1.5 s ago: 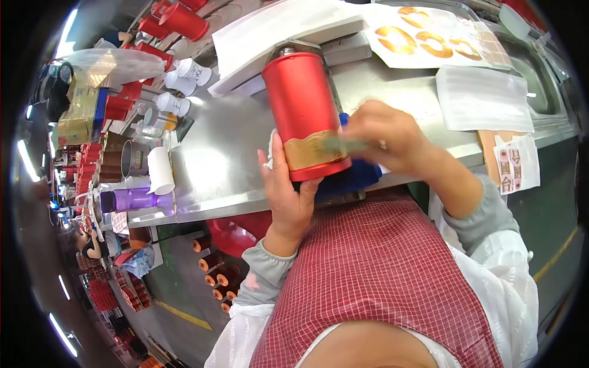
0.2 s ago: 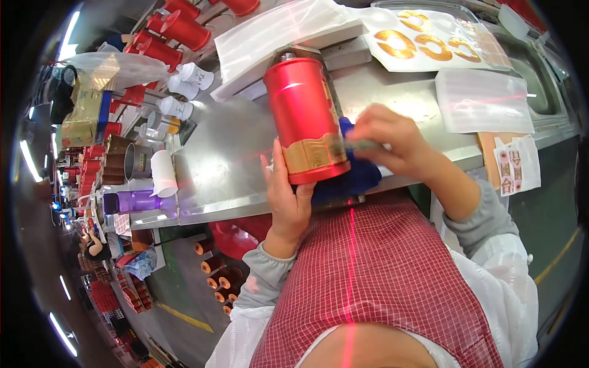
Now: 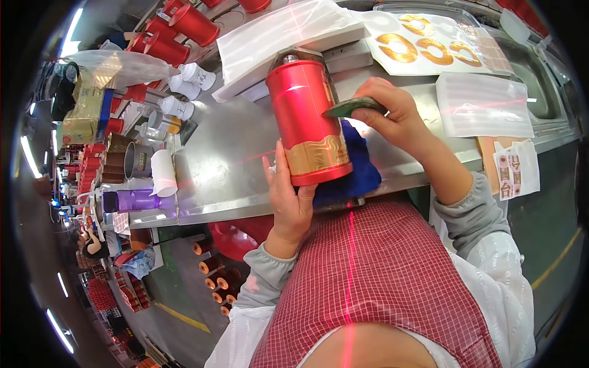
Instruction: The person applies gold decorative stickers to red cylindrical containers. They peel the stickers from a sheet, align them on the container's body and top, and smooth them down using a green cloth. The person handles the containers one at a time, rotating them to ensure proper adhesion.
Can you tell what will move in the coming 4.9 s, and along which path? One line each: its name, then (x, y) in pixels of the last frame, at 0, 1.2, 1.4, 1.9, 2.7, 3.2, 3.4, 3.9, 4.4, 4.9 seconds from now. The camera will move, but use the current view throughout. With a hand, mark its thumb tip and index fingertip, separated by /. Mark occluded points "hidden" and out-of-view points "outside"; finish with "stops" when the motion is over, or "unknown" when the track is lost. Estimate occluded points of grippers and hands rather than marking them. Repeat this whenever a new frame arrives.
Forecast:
dark green scraper: (354, 108) hidden hidden hidden hidden hidden hidden hidden hidden (342, 92)
square gold character sticker: hidden hidden hidden hidden (331, 90) (312, 108) stops
left hand: (316, 180)/(278, 143) (310, 175)/(281, 130) (308, 187)/(307, 156) (328, 191)/(305, 153) (337, 185)/(288, 128) (340, 192)/(305, 124) (310, 125)/(268, 91) (299, 107)/(278, 86) (291, 102)/(278, 85) (296, 106)/(279, 86)
right hand: (355, 118)/(353, 106) (451, 70)/(430, 48) (477, 33)/(469, 26) (463, 29)/(463, 27) (351, 85)/(349, 74) (317, 95)/(323, 90) (318, 98)/(322, 87) (316, 100)/(331, 89) (316, 102)/(333, 89) (316, 106)/(334, 90)

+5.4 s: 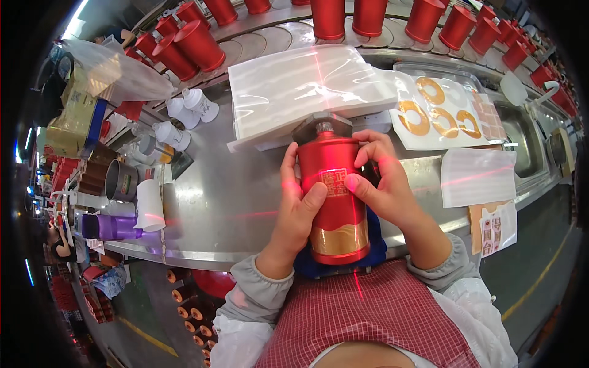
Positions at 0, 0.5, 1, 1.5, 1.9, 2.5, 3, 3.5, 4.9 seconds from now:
red cylindrical bottle: (335, 198) (335, 198) (328, 190) (335, 197) (336, 201) (333, 204) (319, 236) (340, 184) (339, 195)
dark green scraper: (370, 171) (370, 169) (323, 217) (346, 208) (398, 179) (376, 226) hidden hidden hidden
square gold character sticker: (333, 182) (333, 179) (328, 182) (336, 179) (338, 183) (337, 180) (305, 219) (333, 162) (323, 182)
left hand: (322, 183)/(297, 147) (326, 183)/(299, 147) (289, 183)/(293, 150) (284, 191)/(294, 155) (330, 213)/(335, 166) (294, 126)/(326, 126) (235, 136)/(262, 133) (293, 100)/(311, 107) (451, 181)/(448, 171)
right hand: (344, 184)/(359, 165) (348, 177)/(358, 155) (340, 221)/(341, 214) (363, 216)/(358, 208) (397, 186)/(391, 160) (361, 246)/(366, 196) (360, 257)/(363, 223) (356, 240)/(376, 191) (481, 164)/(484, 160)

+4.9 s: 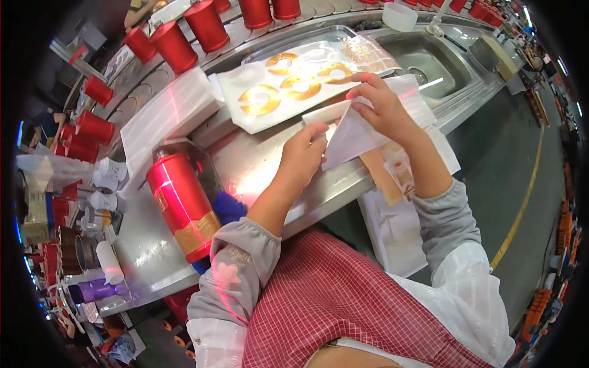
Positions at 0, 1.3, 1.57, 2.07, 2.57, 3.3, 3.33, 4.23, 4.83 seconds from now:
dark green scraper: hidden (543, 198) (492, 187) hidden hidden hidden hidden hidden (221, 211)
white translucent cover sheet: (373, 124) (523, 151) (488, 171) hidden hidden hidden hidden hidden hidden
thin gold strip sticker: hidden (361, 95) (361, 95) (361, 95) (335, 100) (274, 176) (267, 187) (203, 253) (210, 247)
left hand: (325, 140)/(326, 131) (308, 135)/(310, 125) (308, 134)/(312, 125) (313, 136)/(317, 125) (314, 135)/(319, 127) (219, 249)/(181, 224) (219, 248)/(179, 224) (199, 256)/(176, 222) (194, 242)/(179, 216)
right hand: (355, 106)/(355, 100) (559, 193)/(558, 172) (505, 176)/(502, 172) (343, 100)/(337, 83) (341, 100)/(340, 91) (293, 176)/(300, 174) (286, 185)/(292, 182) (219, 254)/(220, 244) (223, 243)/(230, 234)

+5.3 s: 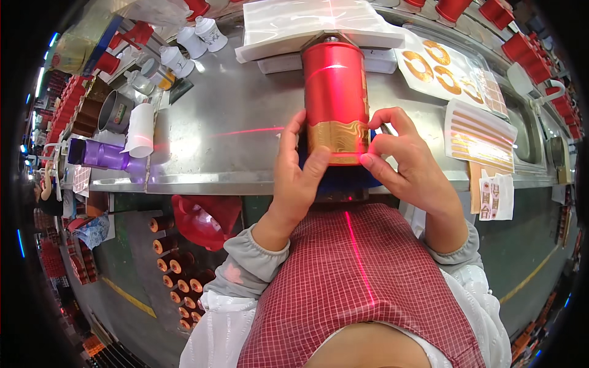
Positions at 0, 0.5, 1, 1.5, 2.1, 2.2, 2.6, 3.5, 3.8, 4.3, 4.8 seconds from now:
dark green scraper: (386, 131) (386, 130) (386, 129) (386, 130) (415, 149) (417, 151) (416, 153) (422, 154) (422, 151) (428, 152) (428, 153)
thin gold strip sticker: (344, 160) (346, 160) (348, 160) (344, 159) (363, 158) (367, 159) (374, 159) (381, 157) (366, 158) (376, 158) (379, 157)
right hand: (366, 163)/(378, 160) (366, 163)/(378, 160) (368, 161)/(379, 162) (368, 160)/(380, 161) (391, 167)/(400, 163) (397, 168)/(406, 164) (397, 168)/(401, 164) (403, 164)/(402, 161) (402, 162)/(402, 161) (410, 164)/(418, 164) (408, 161)/(414, 165)

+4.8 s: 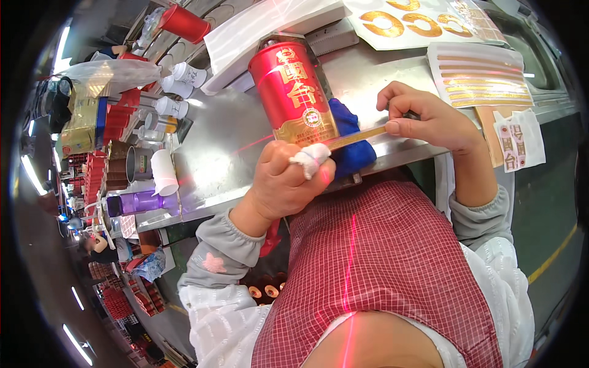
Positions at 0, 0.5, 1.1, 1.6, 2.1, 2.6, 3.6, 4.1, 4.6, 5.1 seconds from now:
dark green scraper: (410, 115) (403, 115) (391, 113) (401, 112) (389, 116) (388, 114) (382, 121) (376, 123) (375, 124) (380, 124)
square gold character sticker: hidden hidden hidden hidden hidden (310, 73) (290, 74) (274, 81) (266, 88) (260, 95)
thin gold strip sticker: (354, 138) (347, 139) (338, 141) (348, 140) (337, 142) (336, 143) (333, 145) (328, 147) stops
left hand: (316, 172)/(329, 168) (313, 173)/(319, 171) (309, 181)/(315, 178) (312, 180)/(321, 177) (308, 180)/(316, 176) (308, 185)/(312, 179) (309, 182)/(311, 181) (308, 183)/(313, 178) (309, 177)/(312, 175) (311, 179)/(318, 180)
right hand: (389, 132)/(400, 132) (381, 132)/(391, 132) (371, 132)/(379, 132) (383, 133)/(394, 132) (369, 133)/(379, 135) (367, 133)/(378, 135) (362, 140)/(373, 140) (356, 143)/(367, 142) (354, 143)/(365, 142) (359, 142)/(369, 139)

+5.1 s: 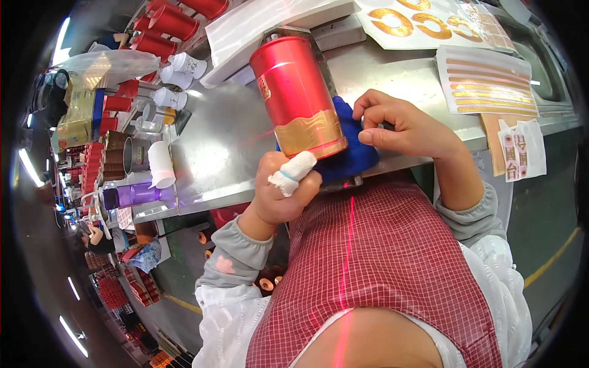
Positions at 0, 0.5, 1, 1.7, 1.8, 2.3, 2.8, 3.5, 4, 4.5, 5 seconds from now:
dark green scraper: (387, 126) (362, 115) (362, 114) (362, 114) (364, 113) (368, 166) (358, 162) stops
thin gold strip sticker: (330, 150) (328, 149) (330, 149) (324, 152) (323, 152) (326, 150) (320, 153) stops
left hand: (312, 177)/(320, 179) (314, 173)/(311, 167) (313, 146)/(275, 113) (324, 158)/(275, 111) (316, 158)/(276, 111) (308, 144)/(272, 108) (311, 148)/(274, 111) (299, 157)/(273, 129) (311, 149)/(274, 118) (310, 146)/(273, 117) (308, 144)/(272, 115)
right hand: (363, 143)/(374, 140) (342, 155)/(358, 138) (342, 158)/(360, 141) (343, 157)/(358, 142) (349, 151)/(355, 136) (371, 161)/(355, 133) (359, 153)/(344, 129) (367, 146)/(351, 128) stops

